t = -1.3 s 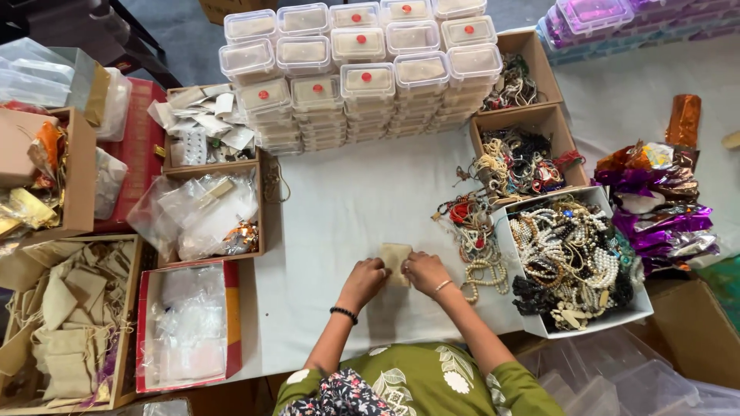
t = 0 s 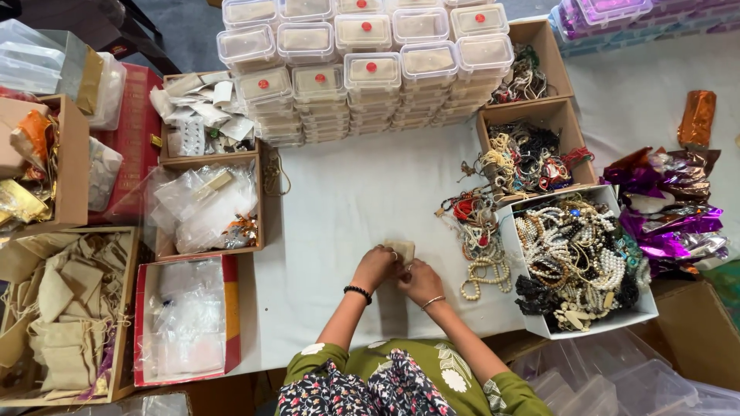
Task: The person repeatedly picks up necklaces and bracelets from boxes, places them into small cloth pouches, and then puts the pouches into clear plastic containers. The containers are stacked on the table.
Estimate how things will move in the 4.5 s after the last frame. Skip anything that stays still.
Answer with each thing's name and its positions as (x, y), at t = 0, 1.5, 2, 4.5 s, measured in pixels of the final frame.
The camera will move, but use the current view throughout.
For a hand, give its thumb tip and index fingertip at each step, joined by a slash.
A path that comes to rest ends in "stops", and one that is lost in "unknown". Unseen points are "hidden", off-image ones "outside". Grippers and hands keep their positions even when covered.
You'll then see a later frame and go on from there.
left hand: (396, 266)/(394, 266) (387, 261)/(383, 260) (389, 246)/(380, 263) outside
right hand: (399, 282)/(402, 276) (408, 248)/(410, 245) (403, 243)/(413, 240) unknown

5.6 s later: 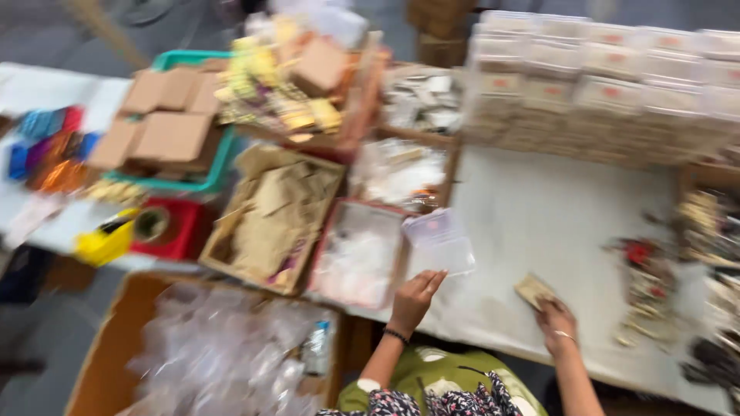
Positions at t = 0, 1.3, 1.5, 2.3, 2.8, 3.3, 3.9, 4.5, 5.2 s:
beige cloth pouch: (534, 292) (550, 268) (534, 259) (525, 262) (528, 262) (525, 262) (534, 250) (546, 92) hidden
clear plastic container with red sticker: (442, 245) (543, 253) (537, 255) (529, 264) (531, 263) (529, 263) (537, 251) (547, 92) (551, 89)
left hand: (430, 280)/(438, 272) (495, 291)/(510, 265) (498, 288)/(511, 262) (493, 278)/(494, 253) (505, 277)/(508, 260) (498, 271)/(505, 262) (496, 279)/(501, 261) (496, 280)/(501, 264) (491, 278)/(495, 263)
right hand: (540, 297)/(544, 293) (562, 279)/(565, 270) (545, 270)/(538, 266) (563, 291)/(548, 271) (537, 289)/(546, 279) (536, 288)/(544, 280) (549, 274)/(553, 268) (557, 117)/(560, 102) (580, 196)/(595, 169)

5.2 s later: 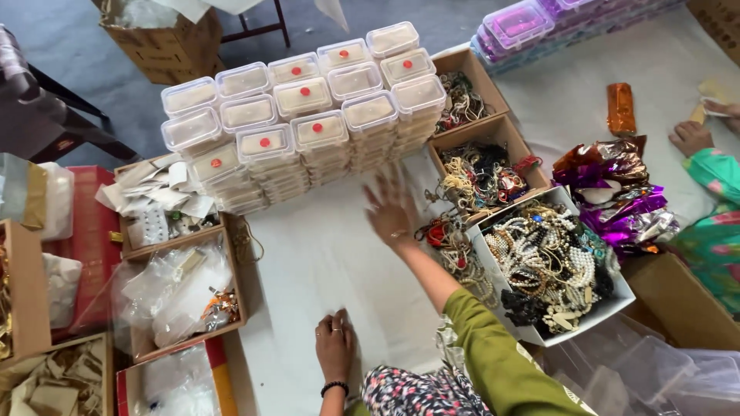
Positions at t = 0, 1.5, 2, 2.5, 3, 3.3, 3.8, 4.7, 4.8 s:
thin chain bracelet with dark red stones: (430, 195) (430, 195) (436, 210) (389, 265) (391, 282) (380, 287) (365, 280) (362, 287) (360, 288)
left hand: (345, 326)/(341, 310) (347, 328)/(344, 310) (351, 280)/(351, 273) (390, 284)/(381, 262) (366, 307)/(369, 299) (351, 310)/(352, 303) (322, 303)/(324, 297) (316, 327)/(317, 317) (317, 330)/(317, 320)
right hand: (370, 209)/(365, 181) (431, 205)/(428, 204) (430, 198)/(431, 194) (398, 246)/(400, 239) (427, 231)/(429, 226) (439, 228)/(442, 225) (424, 226)/(424, 224) (425, 245)/(428, 244) (426, 248)/(429, 246)

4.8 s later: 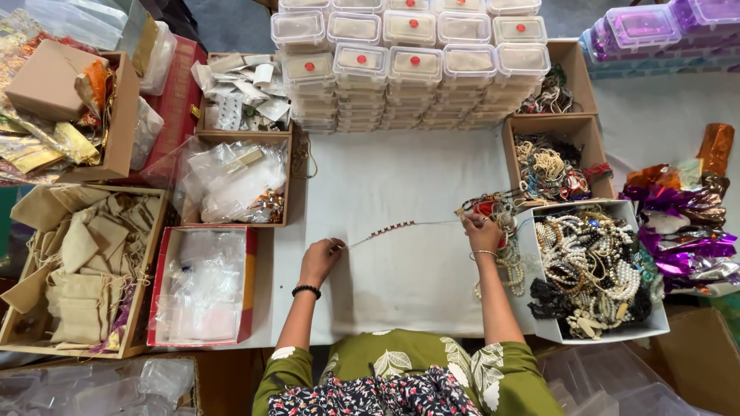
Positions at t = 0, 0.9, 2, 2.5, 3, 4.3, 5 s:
left hand: (339, 252)/(343, 243) (376, 282)/(379, 255) (399, 274)/(400, 268) (396, 266)/(394, 266) (363, 256)/(361, 255) (334, 246)/(332, 246) (318, 245)/(314, 246)
right hand: (463, 216)/(466, 216) (397, 278)/(403, 269) (402, 250)/(402, 247) (409, 242)/(412, 238) (414, 234)/(417, 230) (431, 231)/(435, 228) (440, 227)/(444, 222)

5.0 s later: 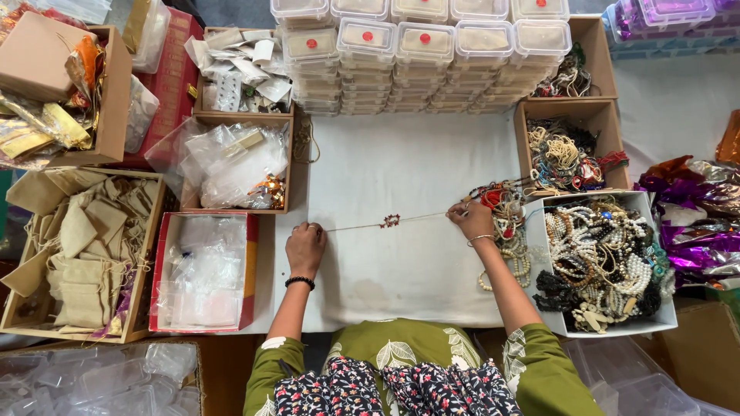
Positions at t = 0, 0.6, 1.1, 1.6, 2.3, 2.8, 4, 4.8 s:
thin chain bracelet with dark red stones: (391, 221) (387, 220) (388, 219) (394, 222) (379, 226) hidden (449, 253) (453, 271)
left hand: (322, 231)/(318, 231) (308, 229)/(304, 231) (307, 228)/(303, 230) (376, 229)/(375, 223) (377, 201)/(393, 194) (405, 200)/(414, 194) (115, 273)/(95, 275) (119, 266)/(80, 281)
right hand: (447, 214)/(451, 209) (461, 210)/(466, 205) (467, 211)/(472, 206) (414, 236)/(412, 231) (385, 225)/(379, 217) (412, 199)/(402, 196) (457, 240)/(443, 231) (458, 257)/(445, 252)

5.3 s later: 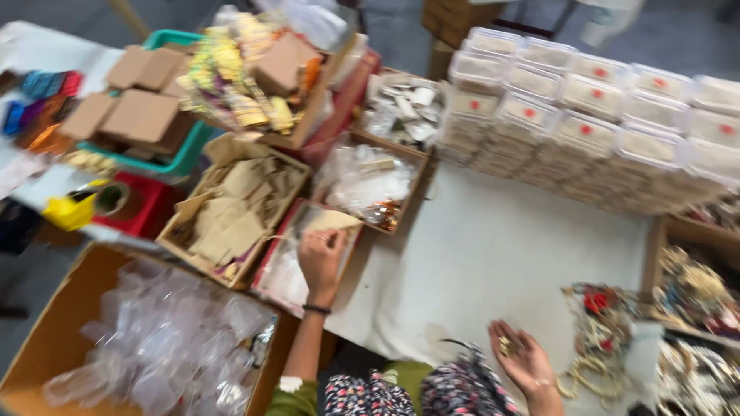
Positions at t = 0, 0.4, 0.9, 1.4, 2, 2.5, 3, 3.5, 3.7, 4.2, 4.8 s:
beige drawstring cloth pouch: (333, 222) (505, 293) (512, 316) (497, 324) (491, 310) (488, 303) (489, 296) (491, 298) (491, 304) (496, 283) (475, 284)
left hand: (340, 235)/(334, 233) (491, 307)/(493, 297) (498, 319)/(498, 313) (488, 316)/(489, 310) (482, 308)/(483, 303) (481, 305)/(481, 300) (482, 297)/(483, 292) (480, 295)/(481, 291) (476, 296)/(477, 290) (468, 285)/(476, 280) (441, 296)/(442, 290)
right hand: (521, 333)/(502, 324) (543, 322)/(514, 306) (553, 329)/(538, 325) (516, 346)/(508, 337) (491, 333)/(503, 314) (495, 329)/(504, 316) (496, 325)/(501, 322) (500, 320)/(501, 308) (493, 320)/(493, 309) (513, 292)/(517, 282) (496, 328)/(502, 316)

